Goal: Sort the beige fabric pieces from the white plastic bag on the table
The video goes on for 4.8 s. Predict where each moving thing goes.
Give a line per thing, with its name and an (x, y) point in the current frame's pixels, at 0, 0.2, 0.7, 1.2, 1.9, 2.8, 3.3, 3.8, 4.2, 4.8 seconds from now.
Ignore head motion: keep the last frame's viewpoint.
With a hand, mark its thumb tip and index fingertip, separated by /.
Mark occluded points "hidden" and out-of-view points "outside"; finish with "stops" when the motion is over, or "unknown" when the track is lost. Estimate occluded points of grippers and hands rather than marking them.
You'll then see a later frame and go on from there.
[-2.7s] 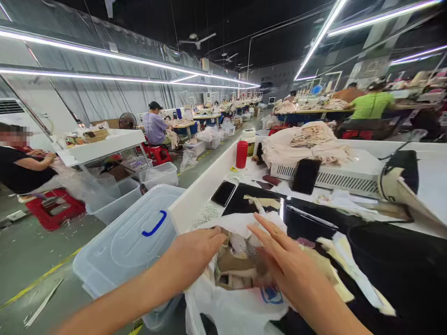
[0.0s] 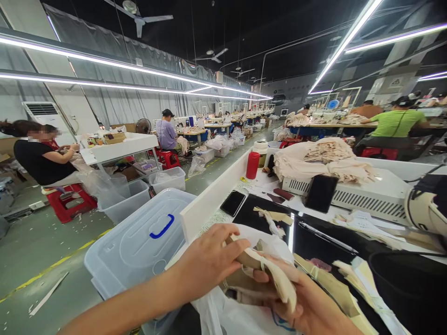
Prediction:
white plastic bag: (241, 293) (242, 296) (242, 296) (242, 296) (247, 286) (253, 292) (254, 289) (249, 284) (239, 283) (241, 282)
tied beige fabric bundle: (262, 264) (266, 267) (256, 261) (258, 259) (231, 271) (262, 277) (286, 272) (317, 265) stops
left hand: (236, 263)/(247, 247) (247, 272)/(255, 256) (238, 259)/(248, 261) (226, 255)/(233, 239) (197, 258)/(226, 242) (202, 265)/(230, 261) (204, 255)/(226, 235) (210, 253)/(233, 225) (209, 254)/(231, 226) (204, 251)/(229, 225)
right hand: (264, 258)/(253, 259) (275, 265)/(269, 278) (260, 269)/(261, 282) unknown

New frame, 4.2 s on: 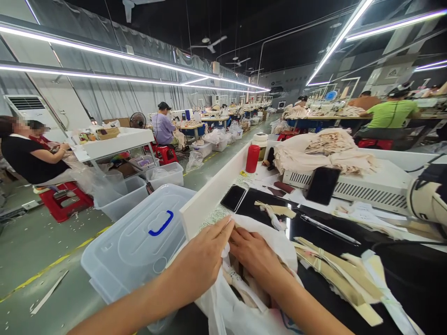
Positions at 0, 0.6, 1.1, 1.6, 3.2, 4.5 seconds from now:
white plastic bag: (244, 284) (248, 283) (256, 285) (255, 284) (261, 285) (263, 290)
curved beige fabric bundle: hidden (245, 256) (251, 263) (251, 263) (327, 263) (327, 258)
folded beige fabric bundle: hidden hidden hidden hidden (281, 289) (262, 278)
left hand: (212, 253)/(233, 223) (206, 250)/(232, 222) (210, 251)/(235, 224) (210, 250)/(237, 224) (212, 250)/(236, 223) (232, 290)/(238, 295)
right hand: (238, 248)/(227, 243) (242, 249)/(235, 248) (255, 249)/(240, 242) (256, 247)/(241, 237) (329, 242)/(331, 232) (274, 270)/(260, 273)

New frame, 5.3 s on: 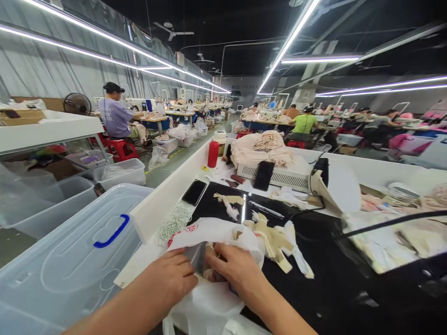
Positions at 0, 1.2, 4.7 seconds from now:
white plastic bag: (213, 274) (217, 274) (200, 267)
folded beige fabric bundle: (213, 268) (220, 257) (265, 236)
left hand: (192, 282)/(193, 288) (190, 288)/(187, 295) (164, 237)/(189, 215)
right hand: (220, 260)/(208, 261) (222, 256)/(215, 250) (204, 249)/(200, 251)

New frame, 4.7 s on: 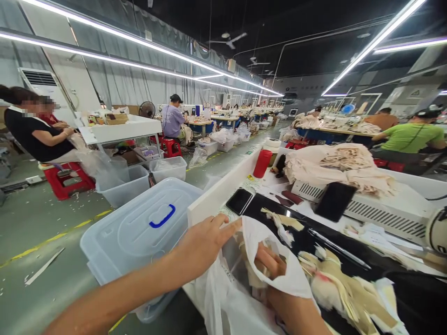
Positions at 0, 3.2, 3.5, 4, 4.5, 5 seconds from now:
white plastic bag: (248, 284) (259, 286) (255, 292) (257, 294) (259, 291) (252, 288)
left hand: (212, 238)/(240, 223) (243, 271)/(251, 280) (238, 255)/(254, 260) (239, 254)/(250, 260) (238, 268)/(263, 275) outside/(238, 327)
right hand: (251, 265)/(246, 266) (283, 280)/(276, 285) (287, 283)/(272, 274) (289, 287)/(279, 277) (294, 312)/(279, 292) outside/(312, 301)

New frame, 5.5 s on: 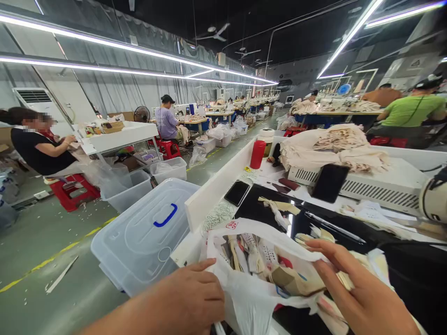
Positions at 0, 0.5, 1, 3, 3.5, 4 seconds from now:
white plastic bag: (258, 274) (253, 265) (252, 270) (256, 273) (259, 273) (252, 269)
white dotted fabric bundle: (269, 254) (269, 254) (264, 263) outside outside hidden
left hand: (216, 323)/(212, 323) (215, 324)/(212, 330) (212, 330)/(212, 330) (198, 302)/(199, 318) (204, 299)/(213, 322) (205, 306)/(204, 319)

